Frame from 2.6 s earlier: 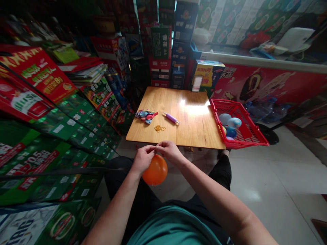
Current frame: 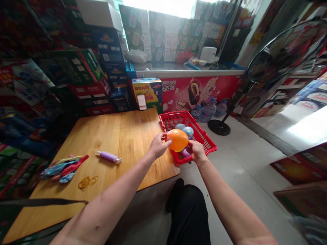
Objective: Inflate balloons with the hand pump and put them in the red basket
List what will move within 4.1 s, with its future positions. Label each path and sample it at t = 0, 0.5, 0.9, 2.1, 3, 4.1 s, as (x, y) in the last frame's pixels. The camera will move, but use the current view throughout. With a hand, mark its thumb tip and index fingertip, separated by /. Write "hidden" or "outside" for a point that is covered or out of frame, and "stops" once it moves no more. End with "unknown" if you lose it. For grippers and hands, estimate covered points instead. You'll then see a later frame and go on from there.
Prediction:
orange inflated balloon: (177, 140) (175, 133) stops
light blue balloon with pink print: hidden hidden (60, 164) (32, 172) (65, 164) (65, 163)
left hand: (172, 142)/(169, 136) (176, 131)/(172, 123) (160, 138)/(158, 133) (57, 167)/(60, 166) (90, 161)/(93, 164) unknown
right hand: (187, 142)/(190, 142) (189, 137)/(189, 137) (183, 142)/(185, 142) (114, 153)/(118, 151) (87, 170)/(92, 161) (106, 154)/(110, 159)

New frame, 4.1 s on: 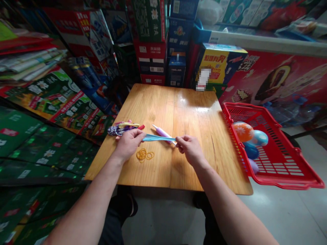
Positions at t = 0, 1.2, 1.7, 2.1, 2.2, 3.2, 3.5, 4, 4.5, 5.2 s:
light blue balloon with pink print: (152, 138) (155, 135) (161, 144) (148, 135) (152, 138) (155, 143) (152, 140) (145, 134) (137, 126) (146, 127)
purple hand pump: (163, 134) (163, 134) (163, 134) (163, 134) (163, 134) (163, 134) (163, 134) (163, 134) (167, 137) (167, 140)
right hand: (176, 136)/(178, 144) (183, 133)/(184, 137) (172, 141)/(174, 145) (192, 133)/(195, 137) (182, 138)/(184, 141) (162, 148)/(163, 149) (161, 144)/(161, 150) (166, 140)/(168, 135) (172, 141)/(172, 141) (174, 143)/(173, 143)

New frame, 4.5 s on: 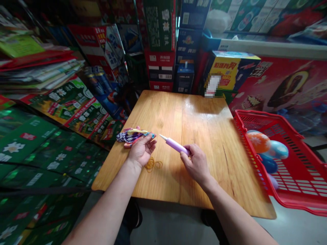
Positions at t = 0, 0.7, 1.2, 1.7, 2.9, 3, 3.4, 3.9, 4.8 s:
light blue balloon with pink print: (149, 135) (156, 137) (156, 139) (157, 138) (157, 137) (157, 137) (154, 137) (154, 137) (143, 132)
purple hand pump: (176, 146) (177, 149) (176, 149) (176, 148) (175, 149) (175, 149) (175, 150) (175, 149) (163, 136)
left hand: (152, 135)/(151, 134) (161, 138)/(159, 138) (162, 139)/(161, 138) (164, 139)/(161, 139) (164, 144)/(161, 142) (164, 145)/(161, 143) (166, 149)/(162, 143) (166, 145)/(164, 142) (152, 133)/(151, 131)
right hand: (183, 151)/(183, 151) (185, 154)/(184, 154) (183, 153)/(182, 157) (182, 154)/(180, 154) (183, 153)/(181, 154) (182, 154)/(181, 153) (183, 154)/(180, 152) (183, 155)/(181, 151) (201, 141)/(201, 142)

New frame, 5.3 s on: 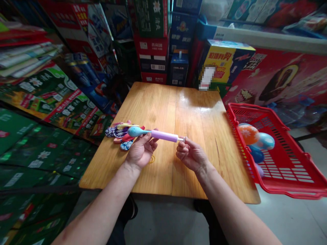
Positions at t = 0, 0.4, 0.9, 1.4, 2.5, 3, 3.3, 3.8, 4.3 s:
light blue balloon with pink print: (135, 131) (135, 130) (119, 124) (131, 129) (131, 130) (125, 130) (131, 131) (131, 130) (118, 127)
purple hand pump: (165, 136) (165, 136) (150, 130) (161, 136) (164, 137) (156, 135) (163, 137) (162, 138) (155, 132)
left hand: (151, 133)/(148, 132) (151, 134)/(150, 132) (140, 128)/(138, 125) (147, 129)/(148, 127) (150, 134)/(153, 130) (142, 129)/(145, 126) (150, 133)/(153, 130) (149, 132)/(153, 129) (141, 129)/(145, 125)

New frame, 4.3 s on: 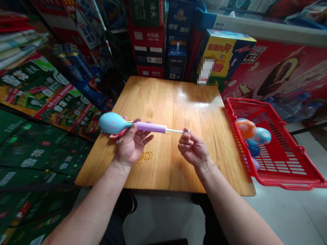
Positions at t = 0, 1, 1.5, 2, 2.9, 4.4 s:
light blue balloon with pink print: (112, 123) (124, 125) (121, 125) (119, 125) (122, 124) (114, 122)
purple hand pump: (151, 127) (159, 133) (159, 133) (156, 132) (158, 132) (153, 130)
left hand: (137, 124)/(141, 121) (144, 127)/(148, 125) (145, 129)/(149, 127) (141, 126)/(145, 123) (146, 128)/(149, 125) (138, 124)/(142, 122)
right hand: (185, 132)/(186, 130) (178, 134)/(178, 133) (176, 137)/(176, 136) (180, 134)/(180, 133) (176, 136)/(176, 135) (183, 133)/(184, 132)

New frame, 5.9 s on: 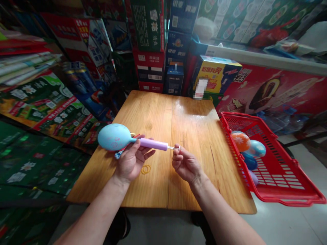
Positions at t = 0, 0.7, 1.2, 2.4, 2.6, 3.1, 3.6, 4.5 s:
light blue balloon with pink print: (114, 137) (120, 138) (110, 138) (105, 135) (117, 139) (116, 140) (101, 136) (115, 140)
purple hand pump: (154, 144) (156, 146) (151, 143) (147, 141) (157, 147) (156, 147) (144, 139) (155, 147)
left hand: (139, 139)/(143, 136) (142, 141)/(146, 138) (136, 139)/(140, 136) (134, 137)/(138, 134) (144, 142)/(147, 139) (139, 141)/(143, 137) (132, 137)/(136, 134) (142, 142)/(146, 139)
right hand: (179, 148)/(179, 146) (176, 150)/(174, 147) (181, 148)/(180, 145) (180, 147)/(180, 145) (174, 150)/(174, 148) (177, 149)/(176, 146) (181, 145)/(182, 144) (173, 151)/(172, 148)

